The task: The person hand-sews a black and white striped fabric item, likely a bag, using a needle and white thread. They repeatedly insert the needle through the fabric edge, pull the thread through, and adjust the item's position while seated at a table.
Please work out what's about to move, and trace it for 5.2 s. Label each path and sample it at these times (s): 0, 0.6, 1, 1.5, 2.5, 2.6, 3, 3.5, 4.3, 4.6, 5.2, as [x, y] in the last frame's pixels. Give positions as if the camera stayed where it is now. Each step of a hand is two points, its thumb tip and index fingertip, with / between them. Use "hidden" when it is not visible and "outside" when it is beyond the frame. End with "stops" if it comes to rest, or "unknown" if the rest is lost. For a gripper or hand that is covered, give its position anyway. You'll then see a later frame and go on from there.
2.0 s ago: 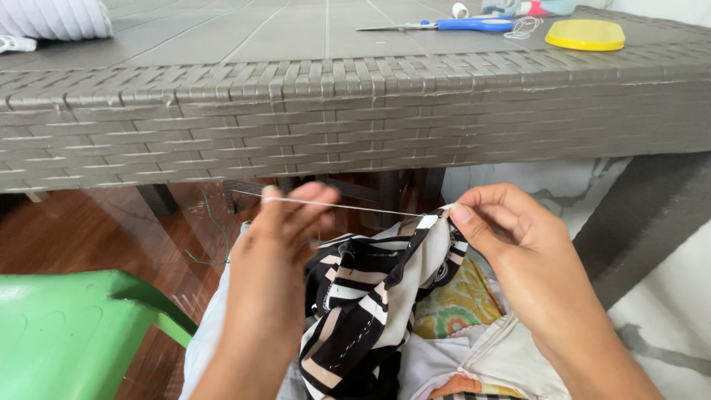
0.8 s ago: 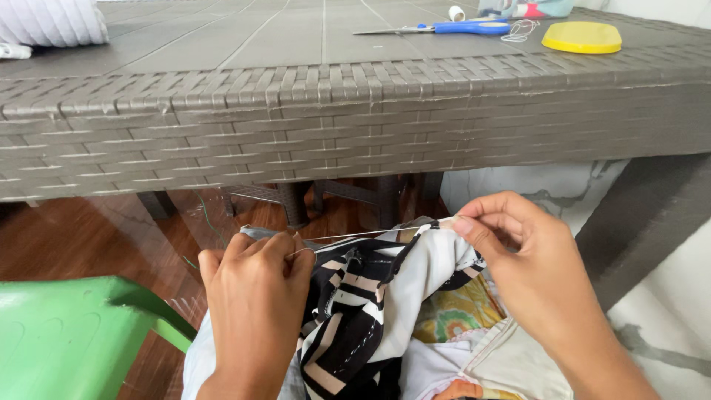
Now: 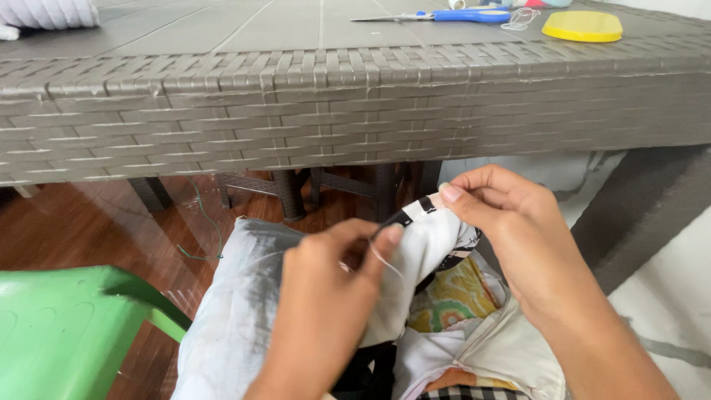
black and white striped fabric: [389, 287] [369, 288] [361, 287] [370, 286] [365, 293] [366, 294] [370, 288] [361, 289] [395, 322] stops
needle with white thread: [375, 253] [342, 253] [337, 224] [294, 230] [283, 256] [284, 248] [335, 239] [307, 230] [312, 215] [333, 225] [363, 227]
left hand: [397, 232]/[378, 237] [360, 219]/[349, 230] [329, 207]/[331, 242] [288, 210]/[276, 243] [299, 242]/[280, 280] [300, 233]/[293, 269] [356, 221]/[361, 262] [330, 206]/[310, 243] [294, 166]/[349, 204] [265, 178]/[303, 207] [212, 213]/[251, 225]
right hand: [451, 191]/[443, 195] [459, 202]/[454, 206] [462, 194]/[455, 199] [483, 181]/[468, 186] [474, 194]/[466, 196] [475, 187]/[465, 192] [484, 176]/[471, 182] [471, 190]/[464, 188] [367, 263]/[347, 254] [415, 218]/[406, 249] [506, 195]/[493, 210]

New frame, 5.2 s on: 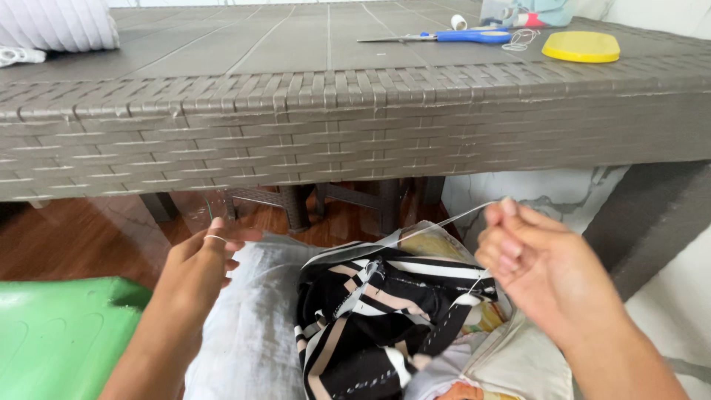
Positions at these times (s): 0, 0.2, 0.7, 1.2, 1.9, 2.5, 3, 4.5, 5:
needle with white thread: [367, 239] [360, 222] [367, 239] [392, 239] [417, 249] [428, 253] [415, 242] [403, 252] [401, 254]
left hand: [219, 225]/[256, 237] [209, 221]/[242, 244] [357, 201]/[369, 240] [385, 181]/[396, 268] [388, 213]/[388, 242] [383, 239]/[377, 225] [387, 228]/[374, 211] [383, 246]/[370, 244] [376, 249]/[379, 240]
right hand: [508, 207]/[495, 222] [522, 206]/[509, 218] [384, 220]/[361, 202] [404, 242]/[391, 253] [431, 235]/[422, 238] [452, 204]/[443, 212] [436, 210]/[429, 218] [422, 225]/[415, 237] [427, 222]/[417, 232]

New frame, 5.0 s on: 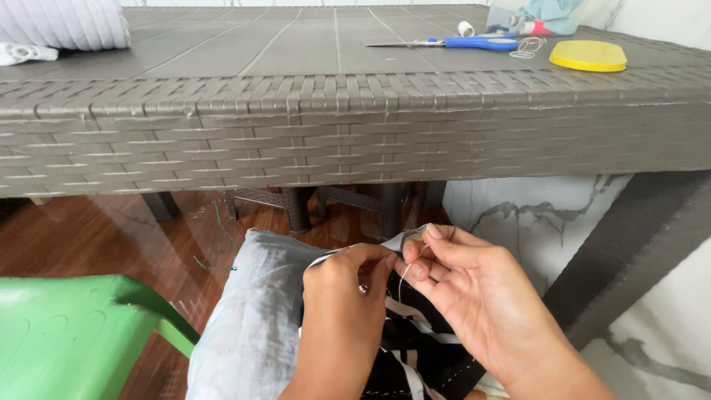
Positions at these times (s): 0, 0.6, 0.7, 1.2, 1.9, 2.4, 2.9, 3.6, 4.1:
black and white striped fabric: [405, 347] [405, 347] [405, 347] [405, 347] [405, 347] [405, 347] [365, 347] [374, 315] [391, 308]
needle with white thread: [409, 264] [422, 266] [423, 259] [426, 258] [410, 256] [455, 246] [534, 249] [433, 239] [414, 220]
left hand: [384, 259]/[387, 250] [392, 257]/[380, 255] [394, 254]/[378, 258] [419, 242]/[415, 246] [406, 254]/[406, 247] [426, 247]/[413, 265] [419, 319]/[410, 313] [360, 246]/[344, 206] [379, 221]/[397, 234]
right hand: [436, 233]/[425, 243] [448, 229]/[438, 238] [453, 223]/[442, 232] [436, 236]/[426, 243] [405, 262]/[391, 236] [468, 216]/[459, 216] [538, 206]/[528, 204] [433, 247]/[424, 240] [420, 244]/[411, 236]

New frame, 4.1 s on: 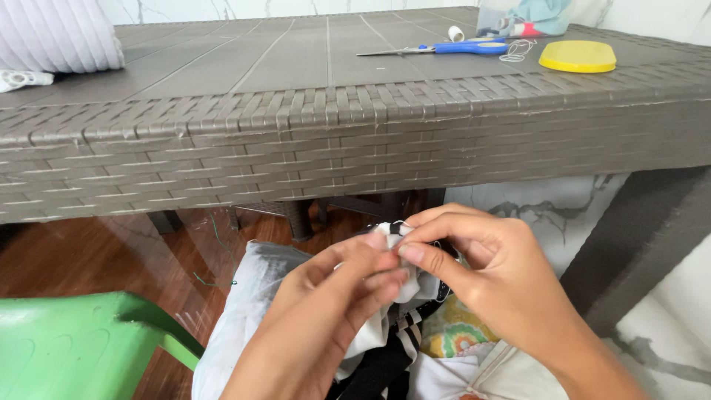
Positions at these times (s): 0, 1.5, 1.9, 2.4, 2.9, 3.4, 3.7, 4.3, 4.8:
black and white striped fabric: [383, 320] [375, 334] [381, 332] [383, 330] [387, 329] [384, 328] [383, 331] stops
needle with white thread: [407, 229] [408, 224] [413, 232] [411, 228] [390, 235] stops
left hand: [371, 232]/[391, 244] [347, 221]/[366, 246] [386, 243]/[367, 227] [381, 239]/[349, 226] [393, 251]/[359, 222] [393, 258]/[371, 228] [391, 260]/[364, 228] [391, 261]/[365, 230] [390, 263]/[358, 231]
right hand: [413, 253]/[404, 245] [418, 212]/[408, 210] [424, 227]/[418, 220] [420, 222]/[410, 221] [407, 231]/[398, 226] stops

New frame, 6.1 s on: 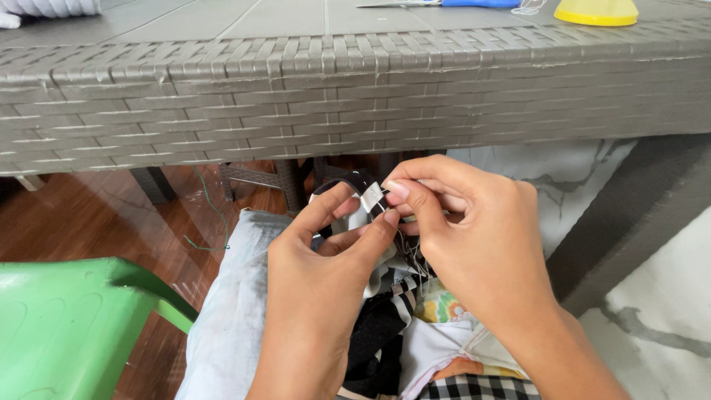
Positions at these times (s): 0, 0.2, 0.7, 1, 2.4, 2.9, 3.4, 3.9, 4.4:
black and white striped fabric: [378, 289] [378, 289] [381, 287] [381, 286] [363, 294] [359, 291] [362, 288] [370, 290] [359, 287]
needle with white thread: [384, 193] [386, 194] [387, 192] [387, 192] [404, 219] [417, 226] [414, 219] [386, 208] [432, 205]
left hand: [387, 223]/[356, 191] [388, 223]/[355, 190] [389, 223]/[356, 191] [391, 222]/[357, 190] [374, 209]/[384, 189] [369, 197]/[371, 201] [359, 193]/[363, 199] [367, 193]/[373, 207] [316, 210]/[330, 226]
right hand: [403, 184]/[394, 182] [404, 185]/[395, 180] [404, 184]/[398, 179] [404, 185]/[398, 180] [403, 209]/[381, 204] [404, 214]/[382, 207] [405, 208]/[379, 196] [401, 216]/[390, 202] [450, 167]/[435, 170]

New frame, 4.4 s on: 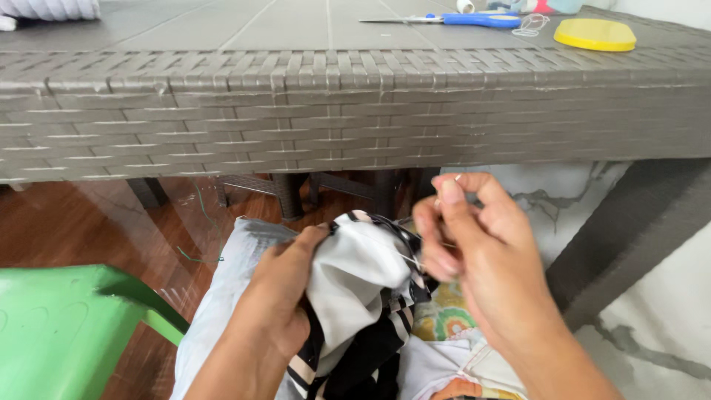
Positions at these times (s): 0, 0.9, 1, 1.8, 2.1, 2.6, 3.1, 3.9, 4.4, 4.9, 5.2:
black and white striped fabric: [358, 302] [323, 296] [323, 294] [323, 300] [331, 305] [316, 293] [331, 304] [352, 313] [367, 310] [371, 301] [365, 296]
needle with white thread: [433, 222] [483, 249] [515, 258] [338, 223] [327, 211] [294, 267] [325, 272] [374, 253] [416, 267] [369, 263] [362, 257]
left hand: [317, 223]/[329, 239] [239, 205]/[242, 211] [239, 198]/[251, 204] [254, 195]/[274, 193] [301, 182]/[317, 202] [279, 179]/[281, 175] [301, 196]/[318, 177] [359, 251]/[342, 223] [382, 240]/[348, 224] [348, 238]/[343, 226] [353, 234]/[369, 255]
right hand: [451, 185]/[436, 188] [564, 209]/[568, 213] [533, 209]/[531, 207] [333, 203]/[325, 200] [331, 201]/[323, 202] [304, 300]/[294, 303] [353, 271]/[344, 264] [408, 227]/[395, 223] [435, 203]/[413, 201] [438, 197]/[422, 189] [439, 194]/[423, 188]

